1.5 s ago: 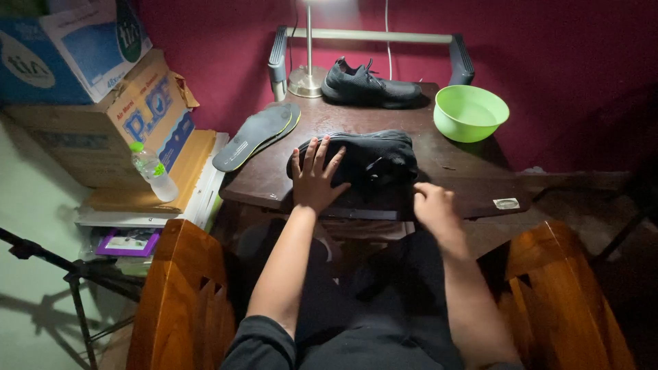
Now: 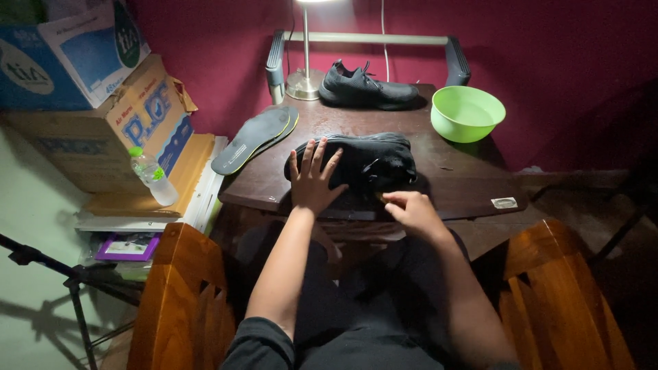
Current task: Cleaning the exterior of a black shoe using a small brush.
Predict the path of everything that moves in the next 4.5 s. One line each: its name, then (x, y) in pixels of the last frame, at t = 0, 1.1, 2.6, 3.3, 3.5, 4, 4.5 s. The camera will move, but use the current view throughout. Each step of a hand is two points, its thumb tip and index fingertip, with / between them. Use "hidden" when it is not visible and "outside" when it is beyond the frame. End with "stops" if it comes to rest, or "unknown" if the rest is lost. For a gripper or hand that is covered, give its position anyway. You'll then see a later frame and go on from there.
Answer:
yellow toothbrush: (383, 196) (379, 196) (397, 200) (395, 194) (381, 189) (378, 181) (379, 184)
right hand: (388, 207)/(383, 196) (383, 204)/(378, 194) (403, 210)/(400, 200) (401, 200)/(399, 192) (381, 194)/(379, 187) (379, 183)/(379, 179) (384, 188)/(381, 182)

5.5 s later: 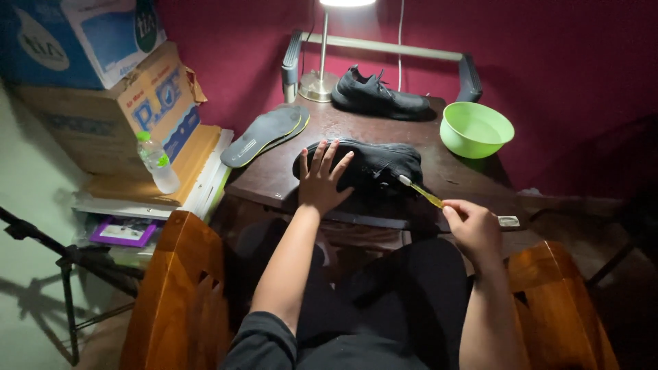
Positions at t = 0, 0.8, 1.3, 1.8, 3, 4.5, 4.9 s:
yellow toothbrush: (428, 195) (383, 191) (394, 200) (404, 209) hidden hidden (384, 209)
left hand: (350, 191)/(353, 153) (351, 196)/(353, 156) (361, 190)/(354, 155) (361, 185)/(354, 154) (356, 191)/(353, 155) (338, 173)/(317, 141) (347, 184)/(318, 140)
right hand: (447, 208)/(443, 204) (384, 197)/(381, 194) (393, 210)/(389, 205) (414, 219)/(406, 209) (381, 198)/(378, 194) (391, 222)/(392, 220) (380, 216)/(377, 211)

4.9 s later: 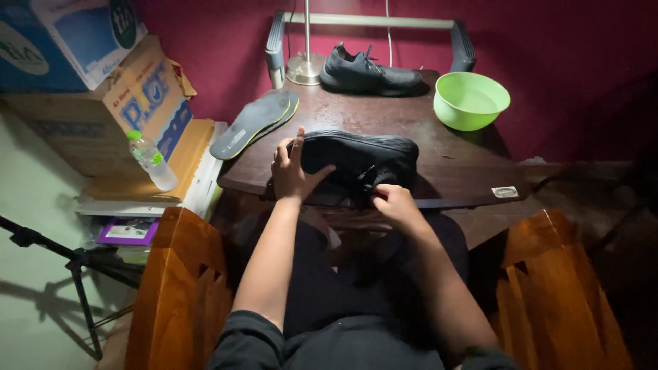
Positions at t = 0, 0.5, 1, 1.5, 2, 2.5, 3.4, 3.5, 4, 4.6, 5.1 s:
yellow toothbrush: (376, 192) (375, 193) (374, 194) (379, 190) (383, 186) (388, 182) (419, 188) (406, 182) (413, 187) (393, 181) (405, 188)
right hand: (373, 200)/(369, 196) (375, 197)/(368, 192) (374, 203)/(371, 194) (371, 190)/(366, 184) (376, 178)/(371, 173) (394, 186)/(387, 180) (433, 199)/(429, 191) (409, 186)/(406, 178) (423, 194)/(417, 186) (400, 189)/(394, 179) (417, 198)/(409, 189)

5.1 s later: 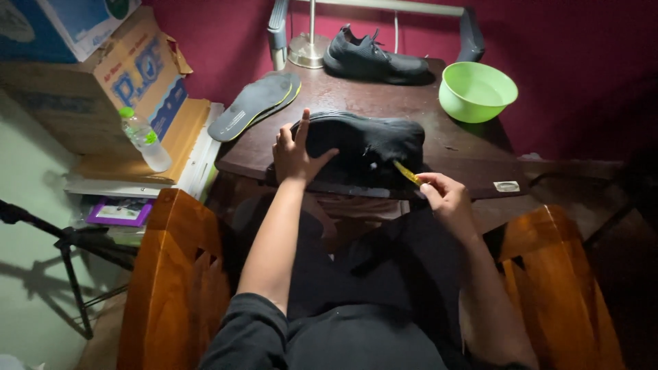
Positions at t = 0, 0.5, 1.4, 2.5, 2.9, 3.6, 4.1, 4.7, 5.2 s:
yellow toothbrush: (410, 176) (409, 188) (404, 198) (423, 188) (410, 190) (427, 183) (422, 184) (408, 195) (401, 193)
left hand: (338, 153)/(307, 110) (339, 153)/(308, 110) (337, 153)/(308, 110) (339, 152)/(308, 110) (339, 152)/(309, 110) (336, 151)/(314, 115) stops
right hand: (422, 186)/(415, 177) (426, 201)/(417, 191) (412, 211)/(408, 199) (435, 208)/(432, 199) (425, 211)/(421, 200) (432, 196)/(432, 190) (428, 202)/(427, 195) (415, 200)/(412, 197) (408, 200)/(404, 196)

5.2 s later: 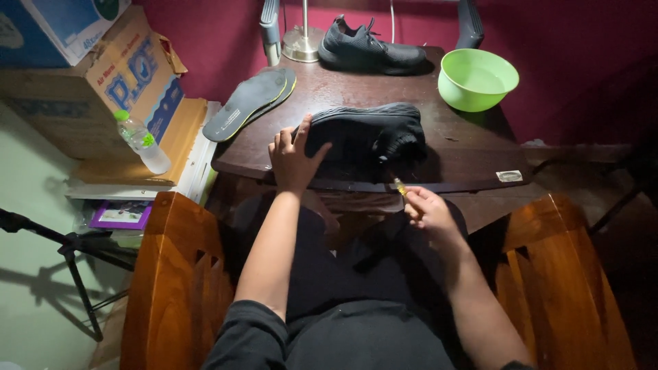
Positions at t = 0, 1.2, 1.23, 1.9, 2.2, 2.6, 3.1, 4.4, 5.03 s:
yellow toothbrush: (400, 187) (425, 169) (420, 168) (410, 158) (427, 148) (421, 148) (392, 136) (425, 141) (418, 157)
left hand: (331, 147)/(310, 116) (329, 146)/(309, 115) (329, 146)/(309, 115) (329, 146)/(309, 115) (329, 147)/(308, 116) (328, 146)/(308, 116) (329, 148)/(325, 120) (327, 147)/(321, 118) (323, 148)/(303, 116)
right hand: (407, 194)/(403, 190) (431, 187)/(431, 174) (425, 190)/(423, 176) (419, 186)/(417, 172) (432, 174)/(435, 164) (427, 178)/(427, 166) (400, 160)/(398, 147) (433, 163)/(432, 152) (434, 180)/(432, 167)

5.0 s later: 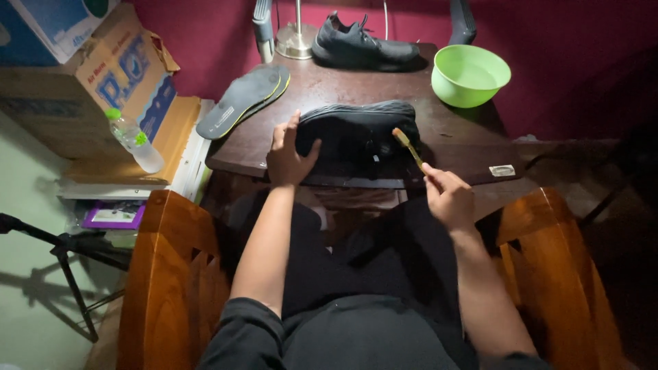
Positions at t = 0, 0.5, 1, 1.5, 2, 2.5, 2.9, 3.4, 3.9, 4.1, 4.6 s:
black lace-up sneaker: (353, 137) (356, 97) (356, 92) (355, 88) (366, 91) (366, 100) (361, 100) (356, 96) (365, 88) (362, 84) (352, 80)
yellow toothbrush: (413, 153) (424, 157) (412, 152) (372, 148) (382, 147) (387, 143) (407, 138) (405, 131) (408, 140) (383, 149) (373, 151)
left hand: (318, 144)/(298, 112) (319, 75)/(312, 55) unknown
right hand: (429, 176)/(427, 163) (439, 181)/(436, 168) (421, 161)/(418, 161) (380, 154)/(373, 150) (381, 151)/(378, 153) (392, 150)/(388, 148) (425, 145)/(414, 138) (420, 138)/(411, 132) (422, 149)/(413, 142) (396, 152)/(396, 149) (388, 152)/(388, 148)

